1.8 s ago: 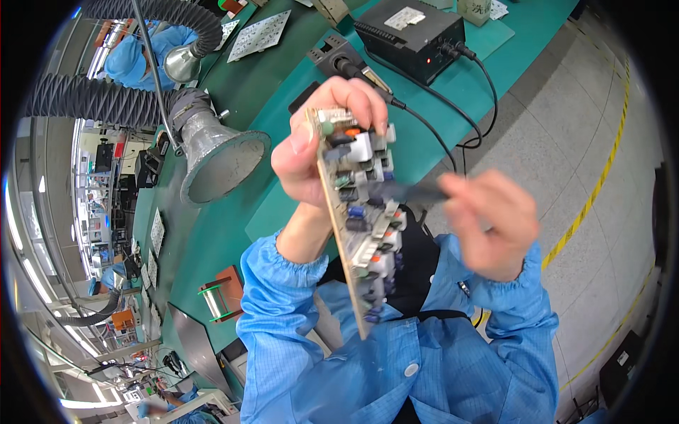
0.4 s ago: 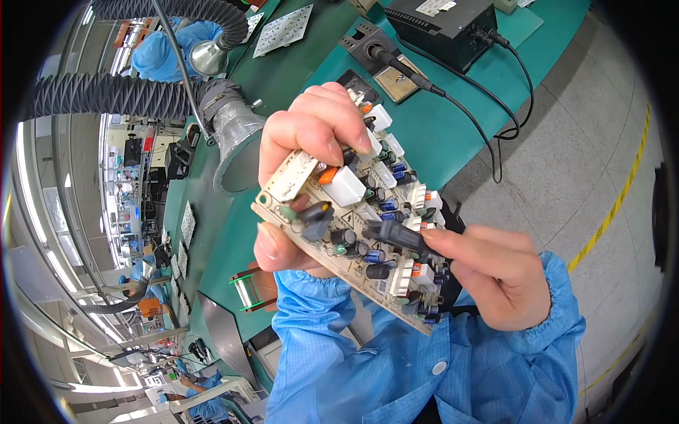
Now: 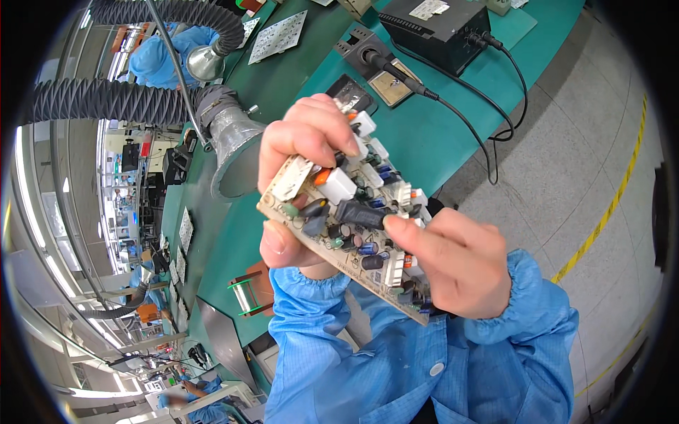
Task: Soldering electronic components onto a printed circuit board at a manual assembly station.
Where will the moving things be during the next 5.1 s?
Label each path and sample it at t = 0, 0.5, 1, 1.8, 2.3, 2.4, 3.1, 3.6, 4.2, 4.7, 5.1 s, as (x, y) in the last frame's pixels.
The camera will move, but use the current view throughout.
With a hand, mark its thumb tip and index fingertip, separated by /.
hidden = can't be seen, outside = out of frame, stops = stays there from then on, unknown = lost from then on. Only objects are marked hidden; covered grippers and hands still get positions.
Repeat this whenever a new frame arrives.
white circuit board panel: (348, 217) (334, 222) (336, 223) (319, 241) (311, 249) (309, 251) (302, 252) (294, 270) (319, 274) (331, 269) (326, 266)
black cleaning brush: (380, 219) (470, 155) (414, 154) (427, 150) (424, 181) (426, 182) (456, 186) (445, 197) (383, 351) (372, 338) (372, 338)
left hand: (269, 265)/(327, 162) (240, 234)/(298, 160) (259, 271)/(318, 174) (218, 180)/(291, 164) (228, 173)/(297, 184) (229, 176)/(295, 185) (223, 176)/(299, 175) (235, 189)/(326, 185) (303, 178)/(377, 192) (329, 164)/(390, 188) (324, 156)/(386, 186)
right hand: (424, 246)/(393, 222) (497, 198)/(473, 172) (462, 190)/(432, 160) (462, 179)/(447, 149) (457, 206)/(443, 175) (458, 206)/(444, 176) (468, 204)/(468, 163) (456, 213)/(455, 173) (397, 314)/(394, 294) (414, 300)/(393, 282) (407, 295)/(393, 278)

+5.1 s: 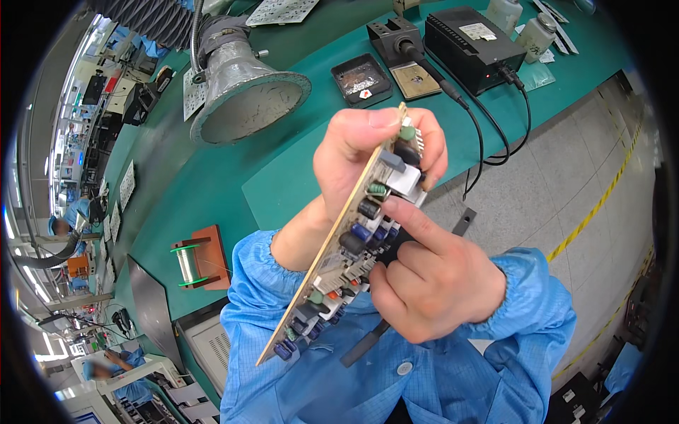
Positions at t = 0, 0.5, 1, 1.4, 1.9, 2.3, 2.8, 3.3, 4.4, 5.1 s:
white circuit board panel: (345, 238) (350, 230) (341, 243) (332, 237) (224, 260) (209, 259) (224, 244) (261, 228) (313, 239) (276, 215)
black cleaning brush: (382, 329) (410, 333) (391, 202) (407, 176) (400, 117) (414, 125) stops
left hand: (389, 111)/(432, 166) (373, 100)/(429, 154) (342, 98)/(391, 146) (331, 95)/(382, 139) (140, 193)/(187, 179) (139, 249)/(166, 205) (158, 276)/(173, 216) (183, 269)/(199, 208) (263, 307)/(216, 225) (239, 220)/(242, 185)
right hand: (405, 286)/(398, 265) (404, 291)/(404, 268) (426, 221)/(427, 195) (439, 203)/(432, 185) (424, 137)/(411, 123) (318, 367)/(282, 289) (336, 263)/(322, 252) (373, 226)/(376, 187) (368, 161)/(349, 145) (470, 78)/(453, 76)

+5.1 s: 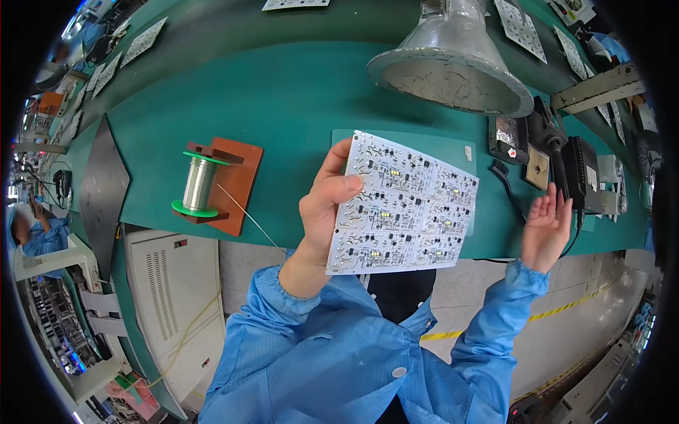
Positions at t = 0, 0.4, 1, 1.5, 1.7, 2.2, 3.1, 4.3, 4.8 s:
white circuit board panel: (401, 209) (401, 206) (403, 212) (405, 212) (405, 214) (406, 216) (412, 215) (418, 229) (428, 253)
soldering iron: (557, 170) (558, 172) (440, 243) (441, 237) (444, 236) (444, 238) (447, 237) (474, 253) (552, 249)
left hand: (348, 183)/(366, 138) (346, 188)/(364, 143) (351, 197)/(365, 148) (355, 205)/(372, 150) (357, 205)/(376, 152) (363, 202)/(376, 159) (369, 199)/(375, 161) (363, 222)/(375, 184) (343, 242)/(370, 197)
right hand: (569, 204)/(559, 189) (575, 207)/(573, 190) (436, 280)/(448, 254) (451, 283)/(455, 249) (459, 271)/(458, 245) (463, 274)/(457, 246) (468, 276)/(461, 242) (494, 325)/(491, 270) (519, 279)/(558, 257)

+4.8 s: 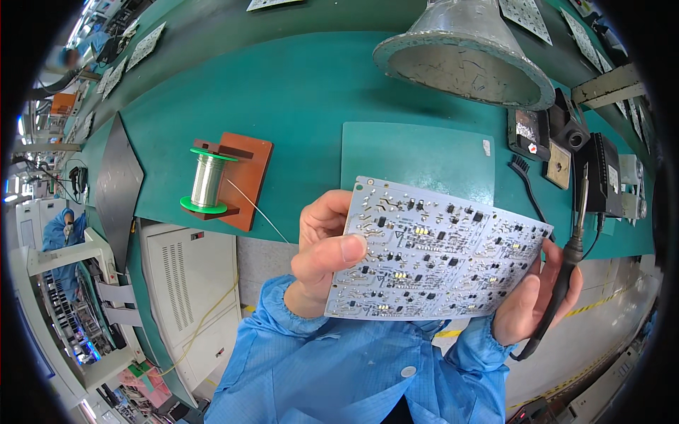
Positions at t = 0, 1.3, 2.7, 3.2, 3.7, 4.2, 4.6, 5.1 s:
white circuit board panel: (437, 258) (430, 241) (408, 215) (412, 221) (413, 220) (410, 219) (418, 217) (382, 206)
soldering iron: (570, 258) (566, 254) (501, 253) (527, 239) (530, 241) (528, 236) (541, 219) (517, 209)
left hand: (344, 244)/(374, 196) (332, 220)/(368, 178) (300, 208)/(325, 170) (305, 219)/(326, 174) (299, 218)/(320, 171) (308, 216)/(320, 173) (299, 205)/(318, 202) (281, 269)/(319, 245)
right hand: (533, 286)/(575, 266) (536, 291)/(576, 261) (432, 282)/(489, 265) (469, 260)/(522, 248) (474, 263)/(526, 249) (473, 256)/(524, 241) (488, 233)/(538, 221) (465, 226)/(508, 212)

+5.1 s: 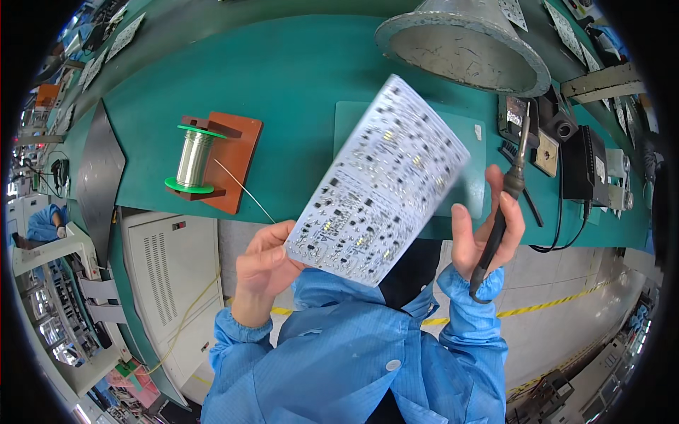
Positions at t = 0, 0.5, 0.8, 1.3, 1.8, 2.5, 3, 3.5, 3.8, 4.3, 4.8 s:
white circuit board panel: (377, 185) (364, 179) (369, 178) (370, 178) (371, 177) (372, 176) (360, 176) (324, 166) (324, 171) (401, 219) (409, 196)
soldering iron: (511, 191) (422, 223) (410, 248) (377, 297) (359, 305) (387, 297) (469, 236) (578, 170) (566, 147) (569, 157) (569, 157)
left hand: (273, 252)/(312, 227) (308, 253)/(349, 230) (316, 252)/(355, 235) (317, 254)/(354, 240) (316, 253)/(357, 238) (319, 251)/(356, 238) (310, 263)/(332, 239) (272, 236)/(269, 210) (243, 256)/(233, 218) (290, 230)/(293, 178) (360, 197)/(340, 152)
right hand: (460, 207)/(504, 192) (394, 254)/(412, 232) (408, 301)/(413, 261) (392, 320)/(379, 314) (359, 342)/(366, 318) (383, 330)/(393, 317) (461, 277)/(470, 243) (588, 179)/(587, 172) (577, 154)/(566, 139) (482, 217)/(491, 158) (465, 216)/(478, 172)

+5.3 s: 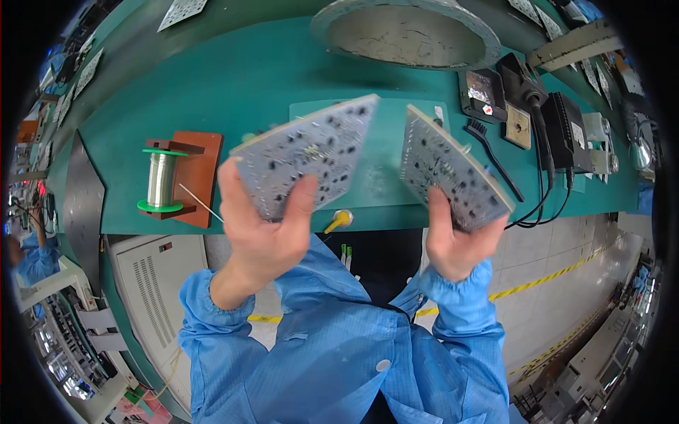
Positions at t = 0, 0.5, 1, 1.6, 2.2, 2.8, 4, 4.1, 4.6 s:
white circuit board panel: (308, 157) (337, 143) (337, 143) (337, 143) (337, 143) (337, 143) (374, 180) (374, 179) (376, 185)
white circuit board half: (451, 170) (442, 164) (376, 199) (178, 74) (127, 64) (123, 50) stops
left hand: (307, 181)/(267, 143) (311, 119)/(288, 82) (331, 146)/(352, 141) (120, 84)/(139, 77) (99, 87)/(113, 82) (292, 156)/(273, 131) (339, 168)/(338, 146) (339, 165)/(340, 139) (352, 173)/(362, 144)
right hand: (435, 193)/(483, 168) (468, 171)/(465, 139) (446, 160)/(393, 144) (477, 158)/(436, 145) (472, 161)/(442, 148) (416, 184)/(411, 154) (446, 146)/(407, 129) (454, 142)/(408, 127) (412, 176)/(400, 133)

